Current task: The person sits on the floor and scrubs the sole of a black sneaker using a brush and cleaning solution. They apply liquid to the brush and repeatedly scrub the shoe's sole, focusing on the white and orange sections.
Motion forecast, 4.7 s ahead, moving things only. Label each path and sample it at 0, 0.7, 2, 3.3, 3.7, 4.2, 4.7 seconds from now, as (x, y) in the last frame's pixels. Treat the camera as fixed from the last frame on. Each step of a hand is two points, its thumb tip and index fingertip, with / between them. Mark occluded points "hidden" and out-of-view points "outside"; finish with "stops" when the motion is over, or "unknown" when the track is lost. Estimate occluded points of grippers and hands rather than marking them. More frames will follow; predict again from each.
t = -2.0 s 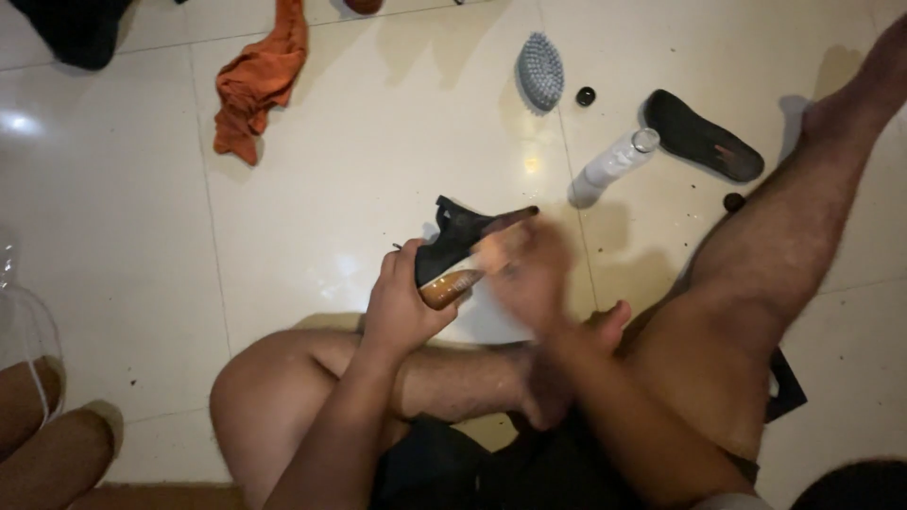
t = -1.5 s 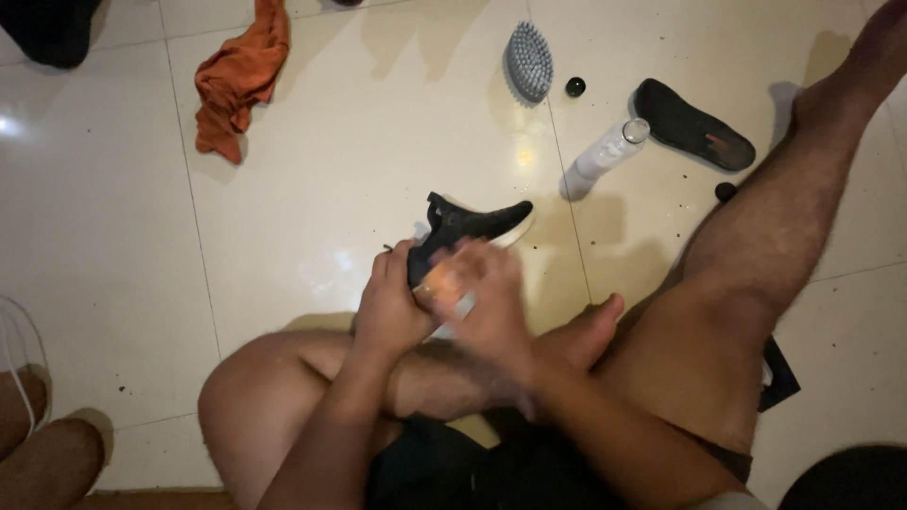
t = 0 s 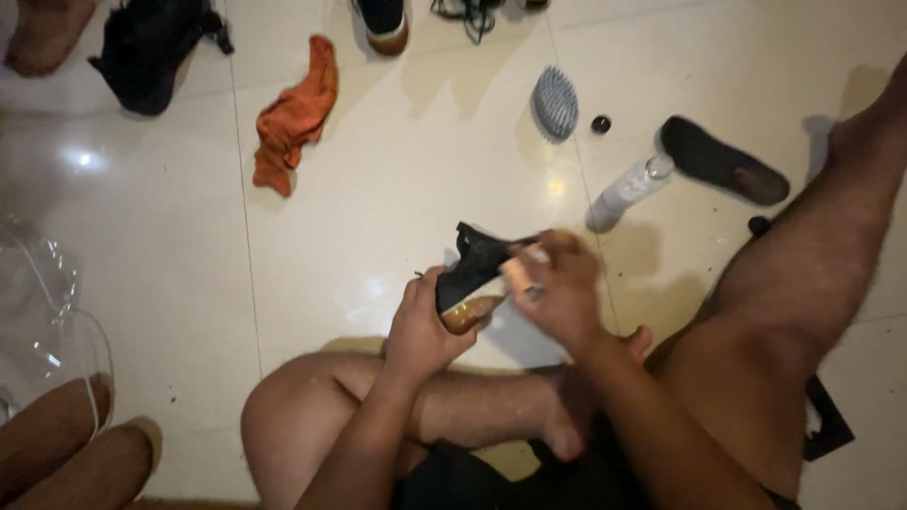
small wooden shoe brush: (529, 265) (493, 300) (497, 295) (548, 248) (540, 249) (543, 251) (559, 243)
right hand: (505, 284)/(506, 253) (482, 319)/(480, 277) (486, 299)/(490, 270) (527, 267)/(529, 237) (519, 266)/(526, 238) (525, 270)/(528, 242) (542, 251)/(549, 224)

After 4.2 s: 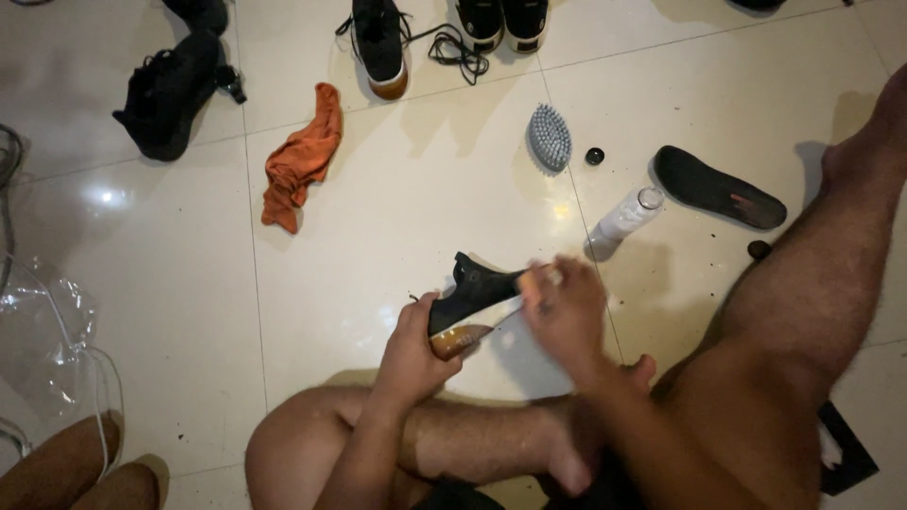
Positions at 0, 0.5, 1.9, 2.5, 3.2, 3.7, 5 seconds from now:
small wooden shoe brush: (540, 282) (555, 274) (556, 266) (508, 292) (531, 273) (526, 276) (538, 272)
right hand: (522, 301)/(525, 273) (539, 282)/(545, 256) (541, 279)/(551, 245) (495, 325)/(493, 285) (507, 299)/(513, 262) (501, 303)/(505, 269) (508, 292)/(504, 265)

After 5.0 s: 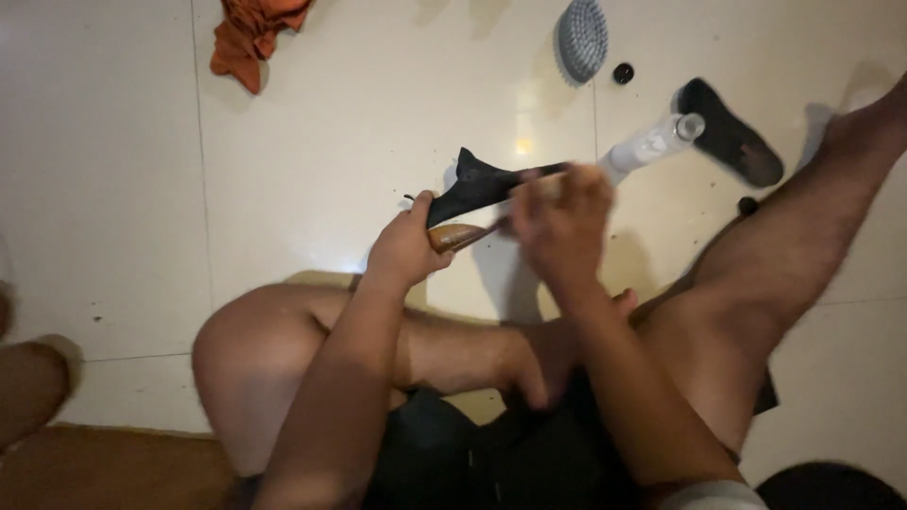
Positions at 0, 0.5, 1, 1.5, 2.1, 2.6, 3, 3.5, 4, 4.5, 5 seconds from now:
black sneaker with white and orange sole: (485, 195) (496, 164) (501, 157) (498, 156) (475, 168) (476, 165) (478, 164) (478, 167) (482, 159) stops
small wooden shoe brush: (556, 188) (541, 158) (547, 166) (595, 148) (524, 160) (529, 151) (540, 159) (558, 150) (446, 198) (568, 142) (485, 185)
left hand: (453, 252)/(428, 190) (467, 217)/(446, 160) (466, 215)/(449, 157) (467, 215)/(447, 157) (445, 225)/(425, 166) (447, 225)/(425, 168) (446, 224)/(425, 167) (446, 223)/(425, 168) (436, 226)/(420, 169) (448, 229)/(426, 170) (445, 232)/(428, 169)
right hand: (515, 206)/(521, 175) (505, 182)/(511, 147) (515, 180)/(521, 144) (561, 168)/(570, 140) (499, 176)/(516, 139) (506, 174)/(519, 130) (516, 173)/(523, 140) (532, 165)/(531, 135) (425, 224)/(429, 186) (540, 155)/(546, 121) (462, 213)/(455, 179)

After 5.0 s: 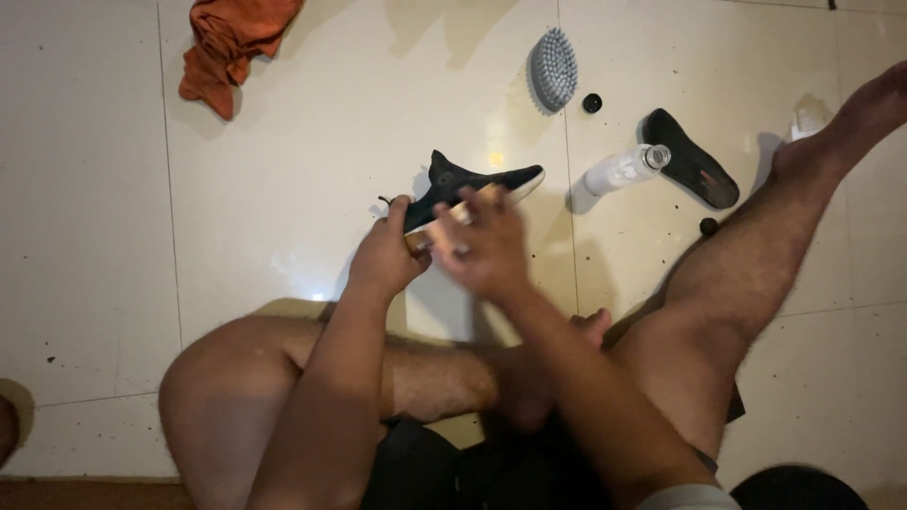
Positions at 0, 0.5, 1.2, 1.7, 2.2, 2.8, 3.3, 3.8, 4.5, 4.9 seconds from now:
small wooden shoe brush: (462, 215) (488, 215) (527, 172) (483, 223) (540, 193) (551, 178) (564, 182) (530, 196) (525, 200) (481, 228)
right hand: (439, 242)/(433, 210) (467, 220)/(467, 191) (523, 195)/(534, 175) (490, 245)/(502, 227) (537, 214)/(550, 197) (544, 211)/(554, 182) (556, 203)/(565, 173) (532, 228)/(530, 202) (521, 202)/(539, 222) (496, 250)/(479, 240)

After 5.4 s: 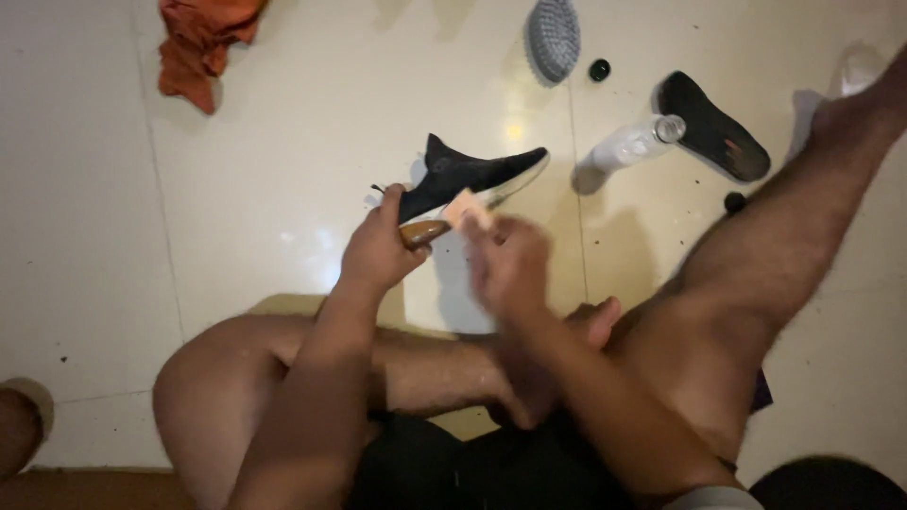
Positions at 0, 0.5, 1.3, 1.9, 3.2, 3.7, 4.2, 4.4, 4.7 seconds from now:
black sneaker with white and orange sole: (459, 184) (462, 182) (472, 179) (472, 178) (441, 198) (437, 194) (444, 193) stops
small wooden shoe brush: (472, 215) (505, 202) (468, 216) (476, 216) (498, 204) (489, 204) (462, 226) (525, 180) (439, 233)
left hand: (427, 245)/(400, 186) (426, 247)/(401, 185) (436, 245)/(420, 176) (446, 249)/(428, 178) (417, 261)/(396, 193) (412, 255)/(396, 191) (415, 252)/(398, 188) stops
right hand: (467, 236)/(469, 221) (518, 222)/(499, 202) (489, 217)/(468, 200) (496, 225)/(478, 209) (512, 218)/(498, 205) (501, 218)/(481, 189) (479, 223)/(455, 198) (532, 192)/(518, 185) (464, 234)/(434, 211)

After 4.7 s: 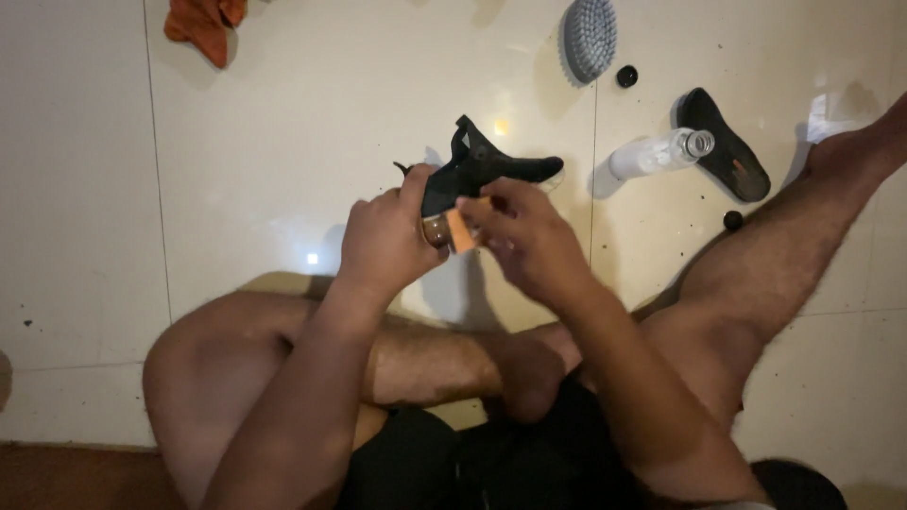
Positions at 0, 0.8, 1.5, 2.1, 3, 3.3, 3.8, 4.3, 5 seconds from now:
black sneaker with white and orange sole: (478, 177) (478, 176) (468, 182) (458, 180) (461, 181) (463, 176) stops
small wooden shoe brush: (469, 225) (575, 172) (514, 187) (486, 204) (539, 165) (480, 202) (541, 170) (509, 199) (559, 155)
left hand: (439, 238)/(429, 171) (446, 241)/(423, 171) (452, 239)/(415, 178) (445, 236)/(401, 181) (450, 236)/(406, 179) stops
right hand: (493, 229)/(468, 202) (578, 176)/(583, 163) (534, 186)/(522, 169) (510, 202)/(475, 186) (515, 179)/(514, 149) (469, 216)/(466, 174) (522, 190)/(523, 148) (482, 221)/(489, 182) (550, 152)/(557, 124)

